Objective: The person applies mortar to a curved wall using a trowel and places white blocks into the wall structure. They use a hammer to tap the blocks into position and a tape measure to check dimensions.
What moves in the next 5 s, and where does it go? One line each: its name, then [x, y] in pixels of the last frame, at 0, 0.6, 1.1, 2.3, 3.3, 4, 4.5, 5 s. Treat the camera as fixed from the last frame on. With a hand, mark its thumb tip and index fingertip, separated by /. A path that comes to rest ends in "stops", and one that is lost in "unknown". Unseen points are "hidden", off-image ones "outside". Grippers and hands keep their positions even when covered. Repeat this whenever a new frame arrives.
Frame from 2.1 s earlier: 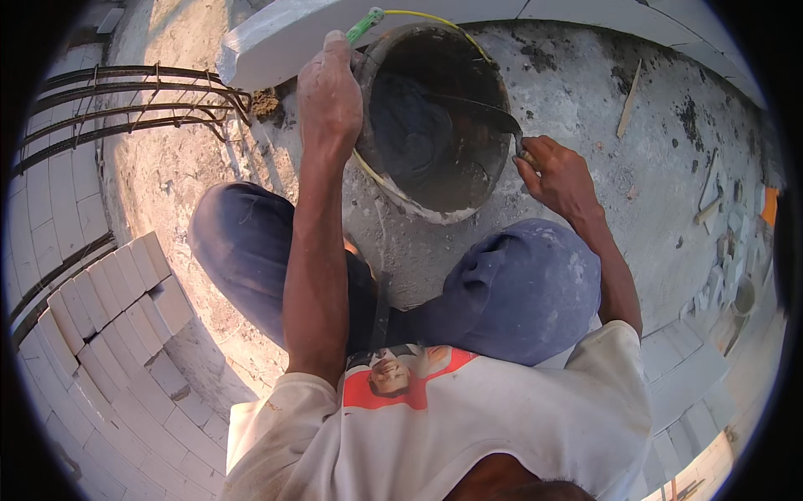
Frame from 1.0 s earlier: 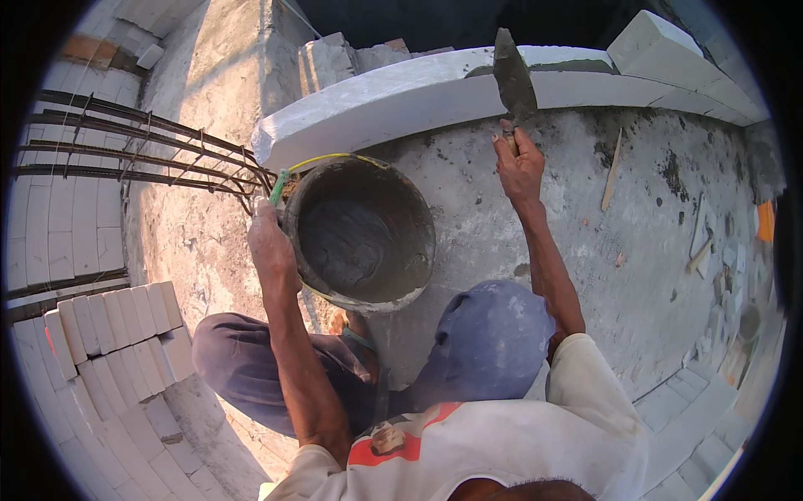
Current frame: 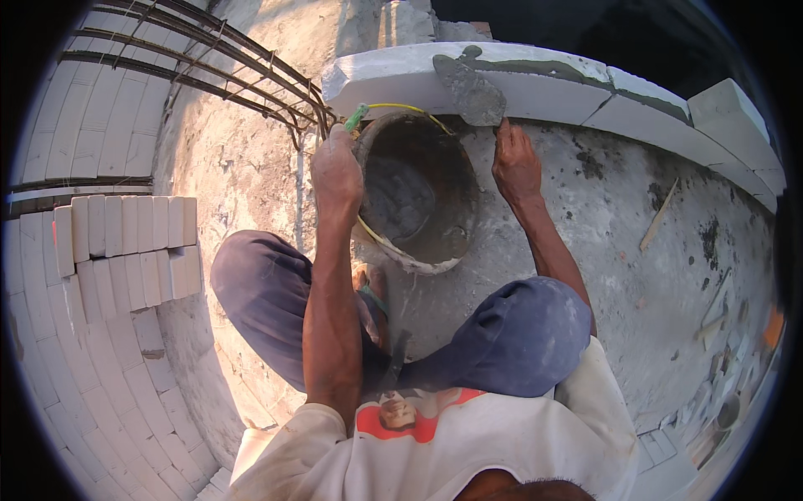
mortar bucket with yellow handle: [413, 192] [425, 196] [422, 190] [437, 195] [490, 177] [495, 174] [489, 171] [497, 185]
trowel with wooden handle: [478, 99] [452, 202] [441, 235] [607, 104] [515, 223] [653, 104] [593, 85] [517, 203]
left hand: [337, 128]/[351, 153] [368, 121]/[376, 141] [357, 114]/[369, 139] [380, 117]/[387, 143] [439, 95]/[440, 123] [432, 96]/[433, 115] [432, 91]/[434, 114] [467, 95]/[465, 120]
right hand: [500, 142]/[506, 122] [495, 228]/[497, 222] [473, 268]/[477, 275] [614, 163]/[622, 156] [531, 274]/[526, 278] [676, 152]/[678, 139] [614, 142]/[620, 139] [542, 230]/[546, 223]

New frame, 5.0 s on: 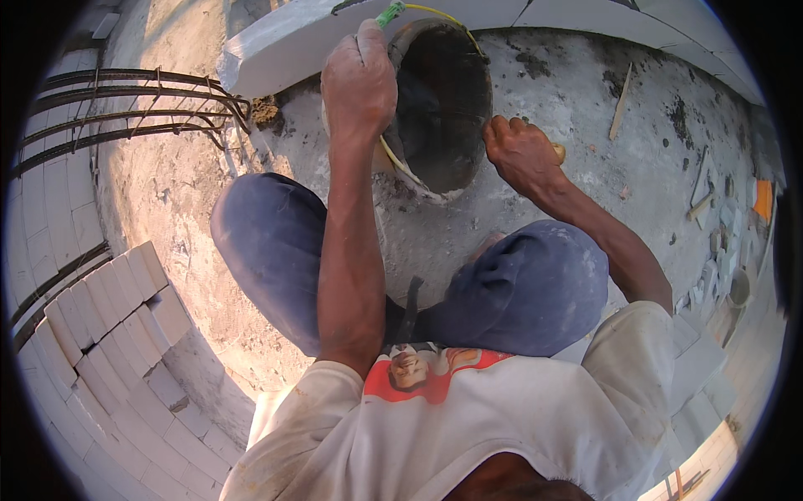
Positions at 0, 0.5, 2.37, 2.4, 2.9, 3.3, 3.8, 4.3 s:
mortar bucket with yellow handle: [435, 109] [434, 105] [472, 76] [474, 74] [504, 88] [467, 117] [468, 109] [468, 109]
trowel with wooden handle: [464, 121] [449, 163] [700, 35] [707, 46] [515, 130] [547, 102] stops
left hand: [368, 23]/[376, 51] [357, 24]/[361, 47] [336, 34]/[347, 59] [336, 33]/[349, 59] [377, 40]/[401, 65] [349, 117]/[359, 122] [241, 399]/[261, 309] [208, 345]/[218, 322]
right hand: [501, 143]/[503, 135] [488, 195]/[498, 196] [717, 71]/[709, 72] [721, 81]/[713, 82] [546, 150]/[551, 134] [587, 259]/[560, 235] [378, 498]/[418, 466] outside

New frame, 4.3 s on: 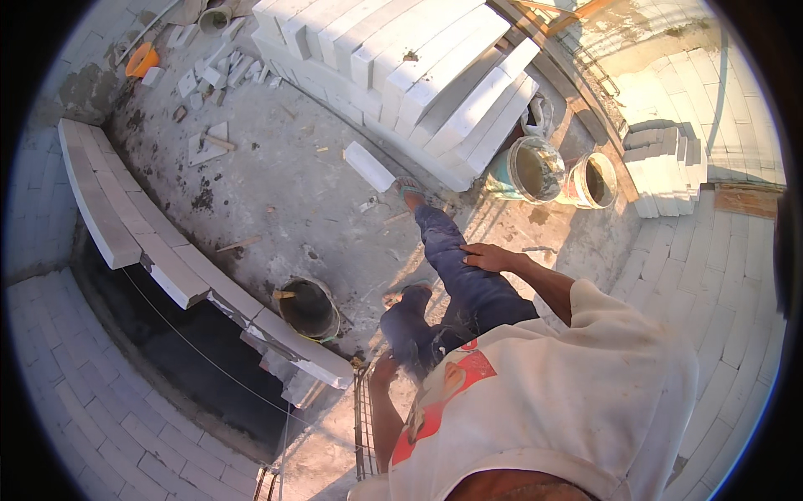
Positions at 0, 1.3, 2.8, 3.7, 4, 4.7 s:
long white block: [454, 70] [454, 111] [432, 110] [290, 312] [264, 338] [254, 335]
left hand: [394, 356]/[395, 353] [376, 154]/[389, 153] [412, 123]/[389, 108] [343, 380]/[320, 388] [325, 380]/[311, 392] [310, 369]/[295, 382]
right hand: [465, 260]/[462, 248] [478, 29]/[492, 35] [471, 67]/[448, 53] [263, 283]/[253, 301] [237, 324]/[235, 339] [229, 320]/[230, 332]

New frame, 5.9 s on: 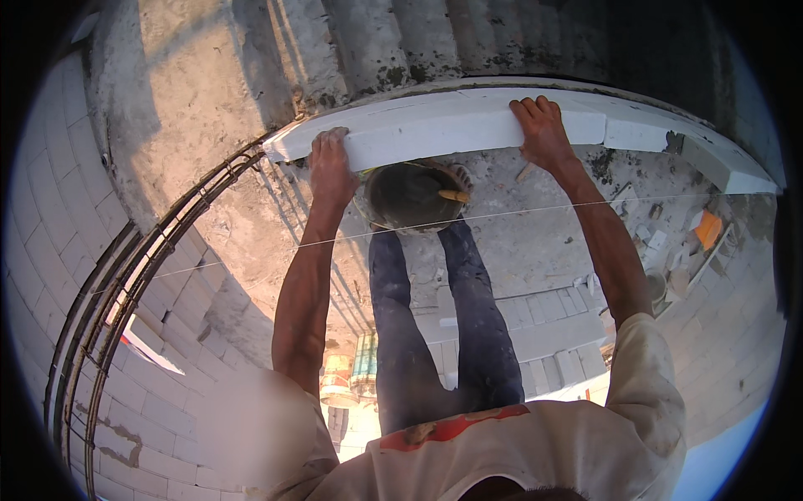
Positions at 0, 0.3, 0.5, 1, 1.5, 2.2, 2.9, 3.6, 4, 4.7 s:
long white block: [445, 127] [449, 125] [456, 122] [469, 114] [469, 114] [469, 114] [479, 116] [467, 107] stops
claw hammer with wooden handle: [610, 220] [610, 220] [610, 220] [610, 220] [610, 220] [611, 224] [642, 257] [622, 151] [626, 157] [619, 158]
left hand: [344, 165]/[346, 129] [349, 161]/[343, 126] [359, 167]/[341, 120] [391, 318]/[369, 281] [423, 338]/[396, 303] [492, 349]/[461, 331] [521, 145]/[538, 99] [511, 123]/[527, 88] stops
right hand: [529, 133]/[513, 107] [525, 130]/[512, 107] [521, 137]/[513, 98] [482, 334]/[502, 314] [551, 268]/[548, 274] [583, 224]/[582, 229] [615, 254]/[606, 252] [617, 164]/[619, 158] [619, 171]/[622, 167] [616, 174]/[620, 171]

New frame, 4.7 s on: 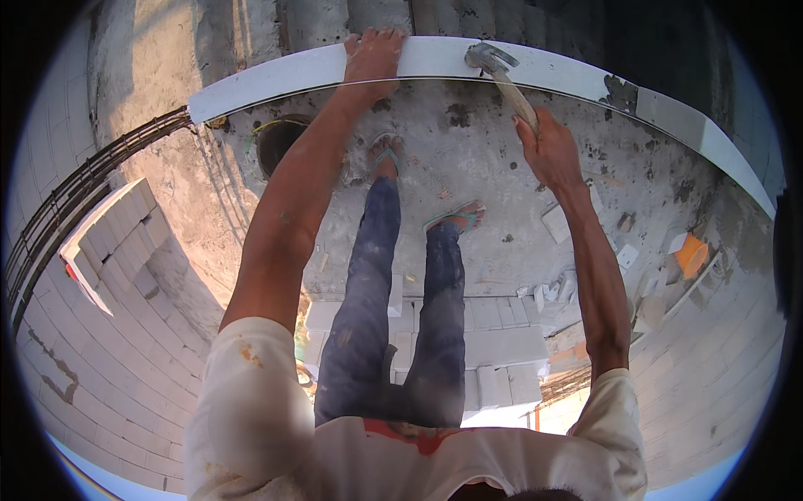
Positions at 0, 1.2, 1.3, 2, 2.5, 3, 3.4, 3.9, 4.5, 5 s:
long white block: [339, 65] [300, 77] [297, 77] [286, 78] [286, 79] [295, 80] [311, 69] [333, 71] [330, 68] [314, 67]
claw hammer with wooden handle: [512, 93] [224, 1] [202, 37] [163, 98] [207, 84] [197, 89] [175, 52] [461, 179] [462, 71] [437, 55]
left hand: [389, 70]/[406, 34] [285, 70]/[253, 53] [285, 68]/[261, 50] [281, 62]/[264, 53] [277, 66]/[263, 54] [284, 69]/[267, 56] [299, 77]/[267, 61] [318, 82]/[297, 49] [337, 80]/[315, 48] [338, 79]/[318, 47]
right hand: [521, 123]/[533, 123] [205, 22]/[200, 7] [195, 40]/[183, 40] [172, 89]/[168, 97] [196, 76]/[197, 81] [196, 77]/[198, 78] [148, 97]/[138, 75] [463, 195]/[473, 207] [461, 93]/[475, 93] [452, 76]/[466, 75]

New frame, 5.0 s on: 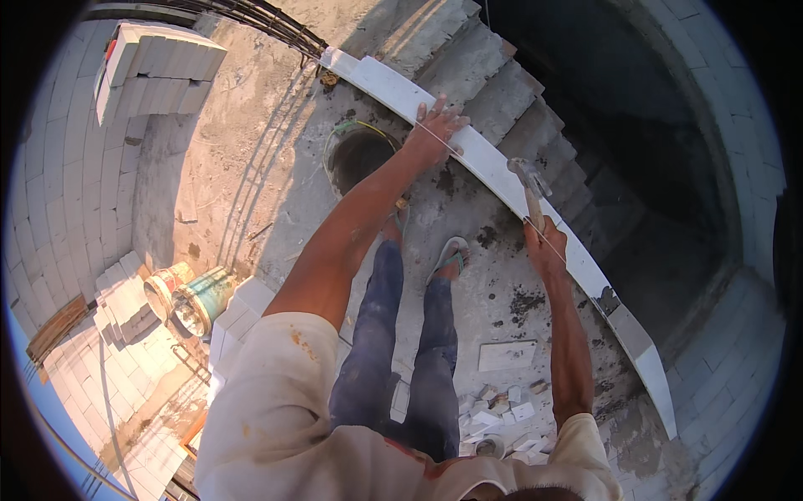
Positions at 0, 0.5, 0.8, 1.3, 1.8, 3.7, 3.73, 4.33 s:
mortar bucket with yellow handle: [361, 160] [361, 160] [361, 160] [361, 160] [361, 160] [401, 199] [403, 198] [406, 181]
trowel with wooden handle: [401, 203] [401, 203] [401, 203] [401, 203] [401, 203] [403, 212] [404, 212] [540, 266]
long white block: [449, 129] [452, 132] [448, 129] [467, 146] stops
claw hammer with wooden handle: [533, 204] [533, 210] [532, 213] [499, 282] [475, 321] hidden hidden [452, 312]
left hand: [456, 153]/[467, 121] [460, 157]/[470, 123] [457, 152]/[467, 120] [430, 210]/[429, 174] [334, 309]/[326, 290] [388, 167]/[389, 169] [388, 165]/[390, 168] [374, 141]/[381, 147]
right hand: [528, 222]/[533, 226] [528, 228]/[536, 235] [532, 231]/[546, 228] [487, 304]/[497, 303] [469, 331]/[476, 330] [422, 232]/[424, 229] [421, 233]/[424, 230] [512, 275]/[511, 268]

